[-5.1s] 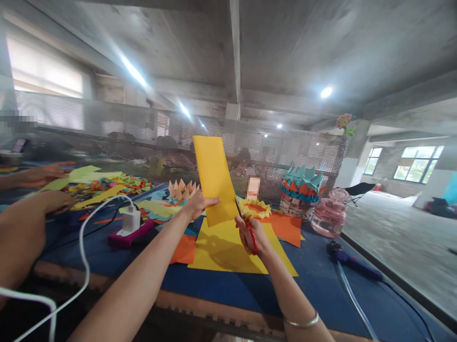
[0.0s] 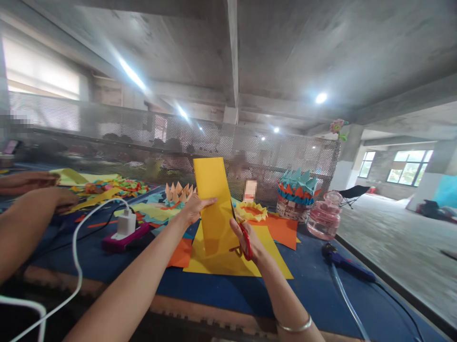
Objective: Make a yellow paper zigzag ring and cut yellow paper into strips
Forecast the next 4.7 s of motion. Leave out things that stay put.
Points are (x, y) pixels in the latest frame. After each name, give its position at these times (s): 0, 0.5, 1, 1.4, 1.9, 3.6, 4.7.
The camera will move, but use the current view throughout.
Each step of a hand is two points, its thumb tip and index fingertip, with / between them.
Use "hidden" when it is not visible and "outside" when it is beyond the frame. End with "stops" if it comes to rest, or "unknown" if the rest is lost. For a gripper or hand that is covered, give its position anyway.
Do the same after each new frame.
long yellow paper strip: (215, 205) (219, 208) (222, 208) (221, 209) (221, 209) (228, 221) (229, 223)
red-handled scissors: (243, 234) (245, 235) (245, 234) (246, 234) (244, 234) hidden (252, 232)
left hand: (220, 201)/(218, 189) (225, 203)/(222, 189) (226, 205)/(226, 195) (225, 205)/(224, 192) (226, 206)/(226, 194) (233, 214)/(236, 205) (235, 217)/(239, 209)

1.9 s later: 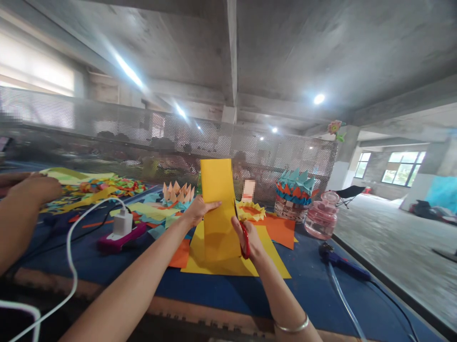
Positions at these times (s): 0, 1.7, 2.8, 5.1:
long yellow paper strip: (220, 209) (226, 221) (227, 223) (227, 237)
left hand: (225, 206)/(224, 194) (232, 214)/(235, 205) (234, 217)/(238, 209) (232, 209)/(231, 207)

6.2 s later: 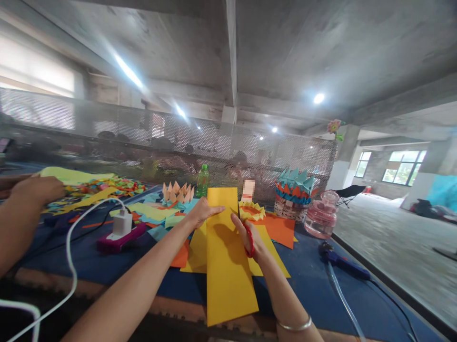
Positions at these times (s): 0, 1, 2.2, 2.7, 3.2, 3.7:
long yellow paper strip: (227, 247) (228, 248) (226, 252) (226, 253) (225, 259) (224, 259)
left hand: (229, 211)/(228, 205) (228, 210)/(229, 204) (231, 213)/(233, 205) (232, 213)/(233, 205) (234, 217)/(237, 208) (233, 218)/(236, 209)
right hand: (233, 217)/(235, 227) (234, 216)/(242, 229) (238, 214)/(241, 228) (237, 213)/(245, 229) (241, 212)/(245, 227) (241, 211)/(248, 228)

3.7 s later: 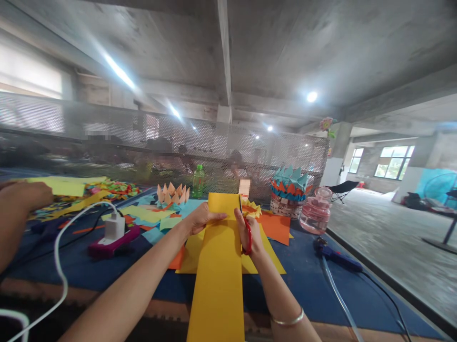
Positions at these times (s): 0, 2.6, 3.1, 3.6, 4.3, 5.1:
long yellow paper strip: (220, 259) (256, 211) (255, 211) (233, 232) (216, 201) (211, 195)
red-handled scissors: (247, 230) (281, 228) (279, 229) (263, 222) (256, 221) (252, 217)
right hand: (235, 210)/(243, 227) (273, 208)/(271, 203) (272, 208)/(270, 204) (248, 210)/(254, 221) (254, 203)/(253, 216) (243, 213)/(253, 210)

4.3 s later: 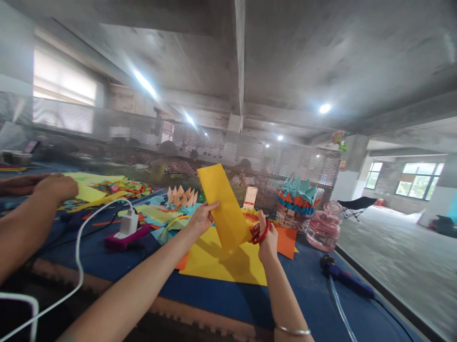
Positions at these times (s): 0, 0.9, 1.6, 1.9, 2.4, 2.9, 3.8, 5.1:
long yellow paper strip: (223, 206) (218, 200) (219, 193) (224, 198) (223, 198) (221, 198) (231, 206) (246, 211)
red-handled scissors: (260, 230) (256, 225) (257, 227) (249, 230) (261, 228) (261, 228) (261, 233) (276, 233)
small orange paper piece: (182, 261) (182, 261) (182, 261) (182, 261) (182, 261) (182, 261) (182, 261) (218, 224)
left hand: (221, 204)/(221, 198) (212, 199)/(210, 190) (211, 200)/(209, 197) (215, 203)/(214, 202) (213, 201)/(210, 197) (213, 201)/(210, 197) unknown
right hand: (260, 212)/(257, 224) (248, 221)/(258, 218) (256, 213)/(259, 216) (244, 218)/(249, 217) (265, 210)/(261, 214) (263, 210)/(261, 214) (255, 219)/(262, 222) (279, 208)/(272, 215)

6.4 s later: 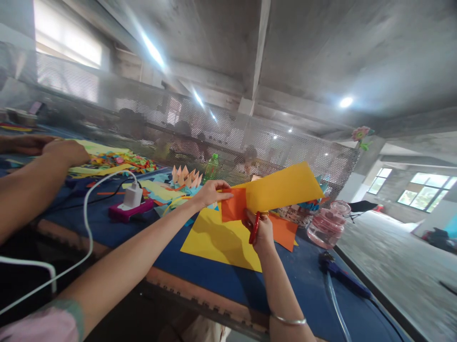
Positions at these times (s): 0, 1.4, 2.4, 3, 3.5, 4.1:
long yellow paper strip: (271, 191) (273, 195) (272, 191) (268, 188) (266, 188) (258, 193)
small orange paper piece: (233, 204) (232, 199) (235, 201) (239, 204) (237, 204) (213, 224)
left hand: (232, 197)/(231, 192) (231, 191)/(230, 188) (228, 188)/(229, 191) (234, 195)/(233, 196) (232, 197)/(232, 196) (225, 189)/(225, 195)
right hand: (245, 211)/(251, 210) (247, 208)/(251, 209) (249, 208)/(256, 210) (254, 207)/(262, 212) stops

